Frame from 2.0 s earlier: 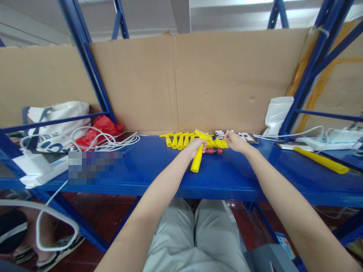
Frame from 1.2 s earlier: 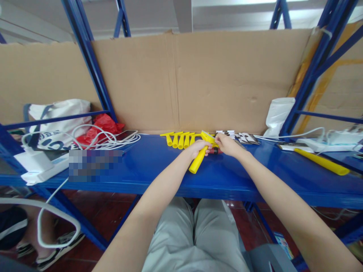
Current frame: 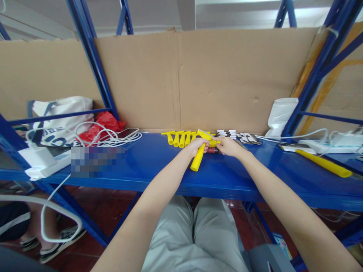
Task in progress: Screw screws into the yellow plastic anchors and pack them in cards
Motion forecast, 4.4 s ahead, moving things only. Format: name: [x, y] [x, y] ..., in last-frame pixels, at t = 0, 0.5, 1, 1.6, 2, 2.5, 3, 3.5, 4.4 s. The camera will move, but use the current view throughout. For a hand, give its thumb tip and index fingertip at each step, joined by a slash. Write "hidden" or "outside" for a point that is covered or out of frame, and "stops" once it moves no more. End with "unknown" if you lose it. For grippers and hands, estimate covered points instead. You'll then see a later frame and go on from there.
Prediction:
red and black screwdriver: [212, 150] [212, 150] [212, 150] [217, 139] [233, 132] [238, 127] stops
right hand: [218, 144]/[210, 139] [217, 144]/[213, 140] [219, 154]/[221, 153] [221, 133]/[226, 138] [243, 116]/[245, 123] [257, 113]/[254, 120] stops

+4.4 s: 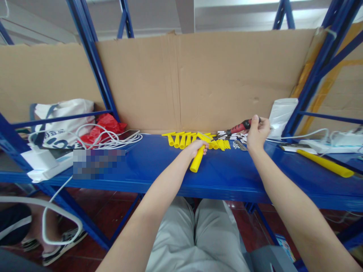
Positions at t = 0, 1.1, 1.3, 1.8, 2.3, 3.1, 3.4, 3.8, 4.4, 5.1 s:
red and black screwdriver: [239, 128] [233, 129] [231, 128] [229, 129] [227, 127] [227, 127] [229, 129] stops
right hand: [257, 114]/[254, 119] [246, 116]/[247, 117] [245, 116]/[243, 118] [242, 117]/[244, 123] [242, 117]/[242, 122] [241, 118]/[242, 123] [243, 117]/[243, 122] [240, 119]/[243, 122] [244, 116]/[246, 122] [243, 117]/[243, 122]

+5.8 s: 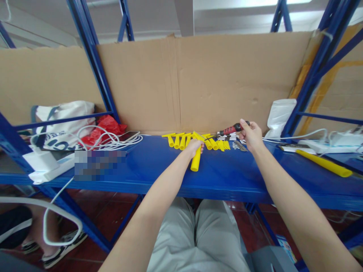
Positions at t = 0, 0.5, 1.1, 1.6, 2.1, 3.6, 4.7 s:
yellow plastic scraper: [197, 153] [197, 152] [198, 153] [198, 153] [199, 153] [203, 154] [206, 152]
red and black screwdriver: [230, 130] [232, 132] [236, 136] [228, 140] [216, 153] stops
left hand: [204, 145]/[203, 142] [204, 145]/[204, 142] [206, 146]/[206, 144] [206, 146]/[206, 144] [206, 146]/[206, 143] [212, 148]/[214, 140] [214, 148]/[218, 141]
right hand: [240, 118]/[246, 125] [240, 119]/[247, 128] [246, 122]/[250, 128] [234, 130]/[236, 136] [222, 147]/[227, 153] [234, 150]/[231, 151] [221, 143]/[221, 144]

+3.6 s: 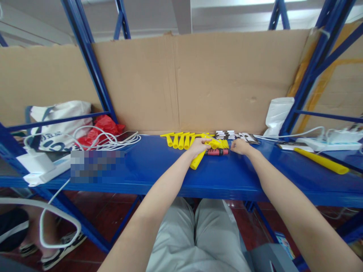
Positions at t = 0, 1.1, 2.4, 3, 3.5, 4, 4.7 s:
yellow plastic scraper: [201, 153] [204, 151] [209, 143] [202, 147] [202, 148] [202, 148] [204, 152]
left hand: [210, 147]/[212, 140] [213, 147]/[216, 140] [211, 147]/[219, 140] [204, 145]/[210, 132] [204, 146]/[208, 133] [204, 146]/[208, 133] [213, 146]/[212, 133]
right hand: [233, 149]/[230, 150] [220, 142]/[220, 143] [223, 139]/[220, 141] [239, 147]/[236, 147] [240, 148]/[235, 146] [237, 147]/[235, 148] [237, 148]/[234, 151]

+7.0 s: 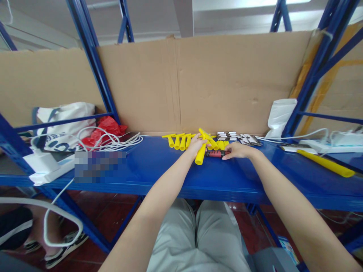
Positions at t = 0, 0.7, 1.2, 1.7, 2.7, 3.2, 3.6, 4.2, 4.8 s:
red and black screwdriver: [216, 153] [230, 135] [243, 128] [243, 127] [239, 127] [234, 127] [228, 126] stops
left hand: [207, 141]/[204, 132] [203, 139]/[200, 131] [209, 143]/[207, 136] [211, 146]/[212, 138] [211, 146]/[211, 138] [207, 145]/[206, 136] [204, 143]/[202, 135] stops
right hand: [221, 158]/[228, 157] [235, 122]/[239, 126] [259, 114]/[260, 123] [259, 114]/[261, 124] [254, 116]/[254, 120] [246, 115]/[248, 118] [241, 117]/[244, 124] [240, 116]/[241, 123] [244, 117]/[243, 123]

